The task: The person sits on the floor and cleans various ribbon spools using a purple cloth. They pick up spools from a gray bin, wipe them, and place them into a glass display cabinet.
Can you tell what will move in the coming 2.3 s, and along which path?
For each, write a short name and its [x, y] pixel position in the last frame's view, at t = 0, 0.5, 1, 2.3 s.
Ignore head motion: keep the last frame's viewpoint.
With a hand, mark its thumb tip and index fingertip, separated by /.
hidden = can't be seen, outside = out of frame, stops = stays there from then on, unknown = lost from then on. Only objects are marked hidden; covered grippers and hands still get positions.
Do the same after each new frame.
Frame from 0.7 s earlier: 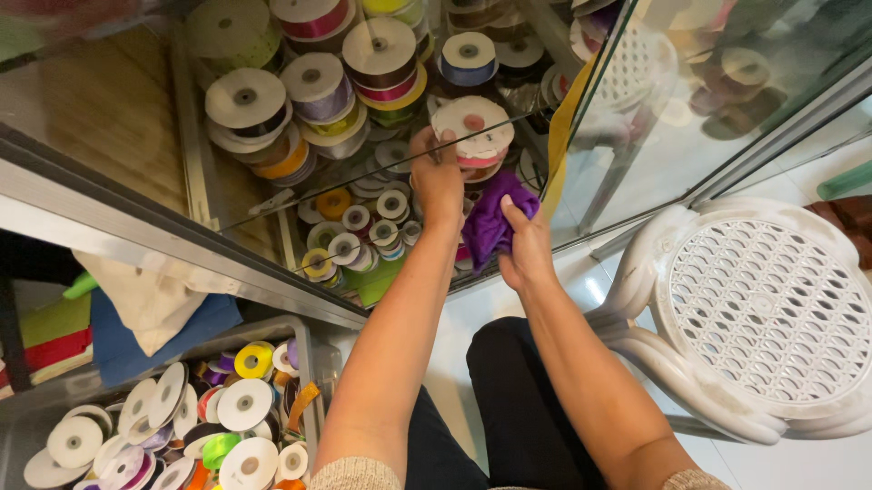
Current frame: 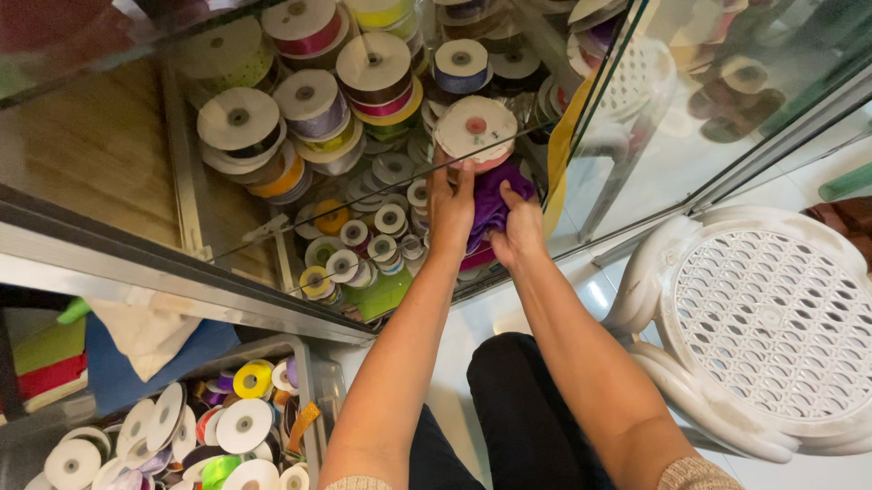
stack of pink ribbon spools: [474, 135] [464, 99] [459, 87] [447, 74]
purple cloth: [495, 199] [484, 154] [483, 135] [478, 104]
left hand: [469, 162]/[438, 145] [460, 130]/[430, 115] [458, 125]/[430, 105] [462, 139]/[437, 106]
right hand: [501, 177]/[513, 179] [493, 132]/[504, 131] [489, 115]/[500, 112] [480, 94]/[489, 59]

